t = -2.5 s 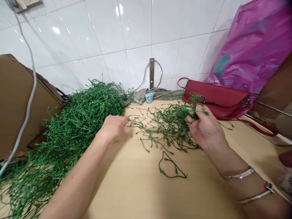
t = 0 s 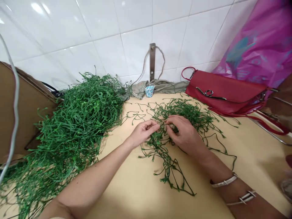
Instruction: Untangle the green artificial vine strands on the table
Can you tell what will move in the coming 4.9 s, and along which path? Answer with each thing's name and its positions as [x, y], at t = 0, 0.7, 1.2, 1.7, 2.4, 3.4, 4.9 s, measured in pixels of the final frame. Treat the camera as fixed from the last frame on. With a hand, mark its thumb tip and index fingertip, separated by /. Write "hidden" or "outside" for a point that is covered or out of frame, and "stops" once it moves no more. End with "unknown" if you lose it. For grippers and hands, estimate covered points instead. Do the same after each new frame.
small tangled bunch of green vine strands: [160, 141] [157, 137] [157, 134] [160, 136] [166, 139] [163, 136] [162, 134]
left hand: [162, 125]/[158, 130] [156, 119]/[155, 126] [153, 116]/[154, 123] [156, 121]/[156, 122] [161, 121]/[161, 124] [158, 121]/[157, 122] [155, 121]/[155, 120]
right hand: [168, 125]/[165, 127] [175, 102]/[180, 108] [155, 115]/[153, 114] [161, 119]/[159, 121] [181, 105]/[178, 105] [162, 116]/[158, 117] [164, 112]/[162, 112]

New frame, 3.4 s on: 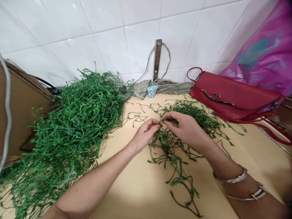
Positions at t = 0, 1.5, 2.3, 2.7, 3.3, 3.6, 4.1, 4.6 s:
small tangled bunch of green vine strands: [166, 143] [166, 140] [165, 139] [167, 144] [162, 143] [163, 149] [166, 137] [162, 136]
left hand: [162, 127]/[161, 127] [159, 126]/[158, 125] [159, 118]/[159, 124] [162, 122]/[158, 119] [152, 119]/[151, 118] [157, 129]/[158, 125] [163, 126]/[162, 125] [160, 121]/[156, 124]
right hand: [166, 121]/[161, 122] [169, 117]/[166, 117] [181, 111]/[181, 108] [159, 121]/[162, 119] [183, 108]/[177, 106] [159, 122]/[155, 120] [172, 108]/[171, 111] [161, 121]/[164, 118]

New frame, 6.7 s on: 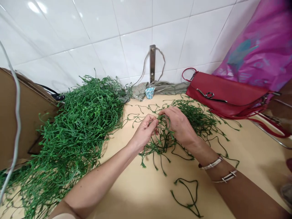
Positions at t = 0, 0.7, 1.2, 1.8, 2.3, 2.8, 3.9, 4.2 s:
right hand: [169, 117]/[160, 117] [157, 122]/[155, 121] [166, 118]/[161, 117] [191, 102]/[185, 101] [161, 119]/[161, 121] [164, 119]/[162, 122] [189, 110]/[183, 104] [163, 122]/[158, 125]

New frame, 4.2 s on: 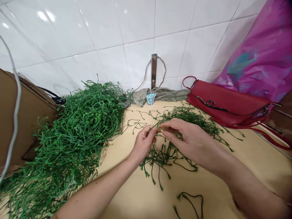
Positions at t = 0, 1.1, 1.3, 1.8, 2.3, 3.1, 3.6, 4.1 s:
small tangled bunch of green vine strands: [161, 150] [160, 151] [161, 149] [162, 148] [161, 149] [163, 152] [162, 150] [163, 142]
left hand: [159, 127]/[158, 134] [159, 127]/[157, 136] [161, 127]/[159, 137] [159, 125]/[159, 129] [161, 128]/[158, 129] [161, 138]/[157, 131] [163, 129]/[158, 136] [164, 129]/[161, 138]
right hand: [165, 130]/[160, 132] [167, 129]/[163, 132] [175, 122]/[169, 127] [184, 117]/[179, 117] [161, 132]/[160, 135] [161, 133]/[162, 135] [166, 130]/[167, 135] [174, 123]/[172, 123]

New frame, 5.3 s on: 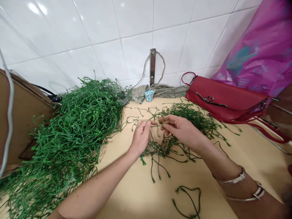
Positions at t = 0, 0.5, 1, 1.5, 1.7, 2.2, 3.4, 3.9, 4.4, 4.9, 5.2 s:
small tangled bunch of green vine strands: [159, 141] [160, 140] [170, 130] [172, 120] [165, 126] [156, 131] [159, 130] [158, 132] [155, 132] [156, 132] [153, 132]
left hand: [150, 121]/[156, 126] [158, 123]/[155, 120] [160, 125]/[160, 123] [155, 125]/[150, 118] [160, 127]/[157, 120] [160, 123]/[158, 126] [156, 126]/[157, 126] [155, 127]/[159, 126] [160, 125]/[157, 126] [163, 128]/[157, 133] [158, 125]/[155, 127]
right hand: [163, 124]/[159, 122] [158, 131]/[154, 130] [160, 120]/[163, 125] [171, 107]/[175, 116] [163, 117]/[165, 123] [166, 119]/[164, 124] [167, 127]/[167, 123] [171, 130]/[166, 130] [164, 122]/[162, 118] [176, 116]/[174, 124] [187, 109]/[181, 108]

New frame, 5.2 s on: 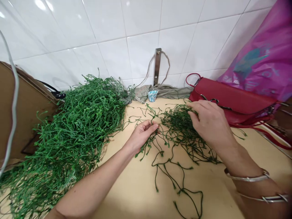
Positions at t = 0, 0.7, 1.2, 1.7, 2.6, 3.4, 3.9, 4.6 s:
small tangled bunch of green vine strands: [156, 133] [157, 140] [156, 140] [159, 144] [157, 142] [159, 143] [156, 142] [158, 136]
left hand: [162, 126]/[158, 128] [164, 129]/[157, 136] [160, 124]/[159, 128] [163, 127]/[158, 127] [168, 131]/[161, 134] [166, 129]/[159, 128] [163, 130]/[156, 130] [162, 126]/[156, 120]
right hand: [192, 111]/[185, 109] [166, 129]/[162, 134] [178, 115]/[174, 114] [163, 129]/[159, 129] [167, 126]/[167, 128] [163, 126]/[164, 129] [163, 131]/[163, 133] [168, 121]/[165, 116]

